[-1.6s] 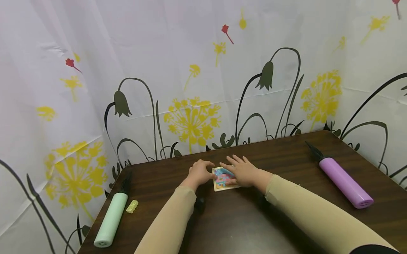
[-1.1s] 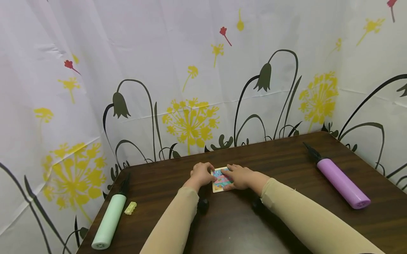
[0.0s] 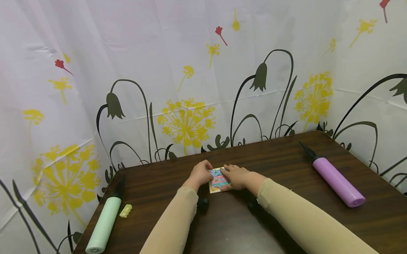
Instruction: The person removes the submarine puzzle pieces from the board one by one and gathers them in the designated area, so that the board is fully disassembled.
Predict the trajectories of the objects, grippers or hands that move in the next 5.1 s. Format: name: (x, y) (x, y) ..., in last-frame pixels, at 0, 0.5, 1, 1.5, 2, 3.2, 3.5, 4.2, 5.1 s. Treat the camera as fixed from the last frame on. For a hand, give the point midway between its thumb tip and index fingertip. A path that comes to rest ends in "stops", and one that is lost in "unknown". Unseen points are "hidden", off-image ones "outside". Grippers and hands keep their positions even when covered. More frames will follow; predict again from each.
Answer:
blue corner puzzle piece with pink spot: (214, 173) (212, 172) (183, 176) (163, 186) stops
light blue edge puzzle piece: (219, 171) (219, 171) (219, 171) (219, 171) (219, 171) (219, 171) (220, 172) (220, 172) (208, 169)
left hand: (205, 173) (201, 168) (173, 172) (153, 182) (156, 178) (209, 174) (209, 174) (210, 173) (196, 166)

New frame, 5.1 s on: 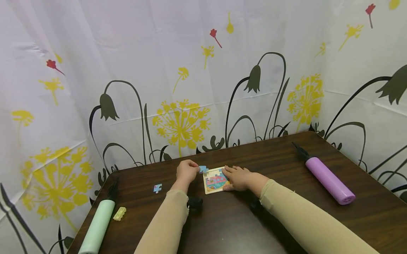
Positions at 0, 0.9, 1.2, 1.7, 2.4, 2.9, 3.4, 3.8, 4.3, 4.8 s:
light blue edge puzzle piece: (203, 169) (174, 182) stops
light blue corner puzzle piece: (221, 171) (221, 171) (221, 171) (221, 171) hidden hidden (223, 173) (223, 172) (219, 169) (194, 170)
left hand: (191, 167) (162, 180) (162, 183) (166, 180) (207, 172) (213, 174) (213, 173) (212, 173) (208, 171) (184, 171)

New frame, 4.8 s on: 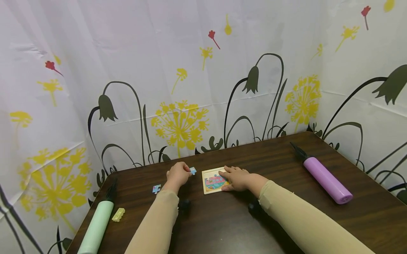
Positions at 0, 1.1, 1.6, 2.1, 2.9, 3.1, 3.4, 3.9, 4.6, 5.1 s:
light blue corner puzzle piece: (193, 171) (191, 181) stops
pale pink edge puzzle piece: (209, 181) (209, 181) (209, 181) (209, 181) (209, 181) (208, 181) (209, 181) (208, 181) (209, 180) (201, 176)
left hand: (183, 172) (187, 176) (199, 180) (198, 180) (199, 179) (198, 179) (198, 178) (198, 176) (198, 177) (190, 173)

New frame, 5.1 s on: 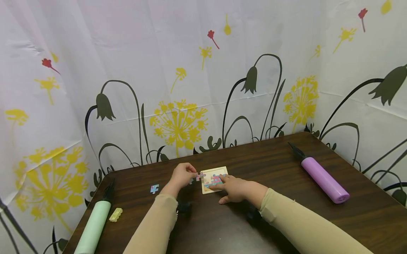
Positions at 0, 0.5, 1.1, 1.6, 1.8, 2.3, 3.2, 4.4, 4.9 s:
pale pink edge puzzle piece: (200, 176) (162, 188) (153, 203) (156, 202) stops
pink and blue four-tab puzzle piece: (216, 179) (216, 179) (216, 179) (216, 179) (216, 179) (216, 179) (215, 178) (182, 183) (174, 195)
left hand: (188, 173) (151, 184) (141, 198) (164, 184) (182, 179) (203, 177) (204, 175) (171, 179) (163, 190)

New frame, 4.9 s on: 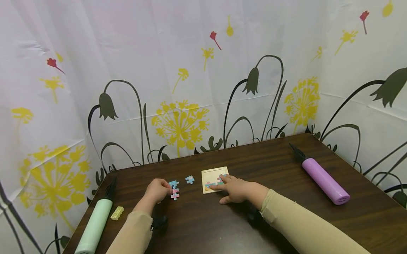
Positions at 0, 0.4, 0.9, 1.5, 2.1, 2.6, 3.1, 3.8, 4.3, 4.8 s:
pink, blue and yellow edge puzzle piece: (221, 178) (221, 178) (221, 178) (221, 178) (221, 178) (223, 178) (223, 177) (222, 177) (213, 172) (192, 179)
left hand: (164, 190) (163, 192) (166, 188) (205, 177) (210, 179) (210, 179) (211, 178) (210, 176) (200, 171) (181, 177)

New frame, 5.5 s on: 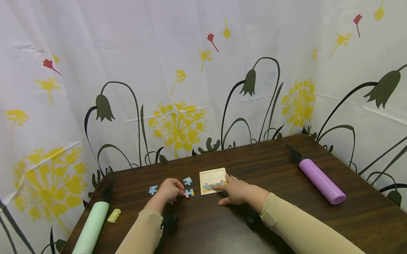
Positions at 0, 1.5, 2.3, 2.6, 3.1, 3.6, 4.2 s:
orange and teal corner puzzle piece: (207, 188) (208, 188) (207, 186) (201, 183) (172, 190) (157, 213) (152, 219)
left hand: (177, 190) (198, 187) (196, 184) (190, 179) (161, 186) (147, 207) (143, 214)

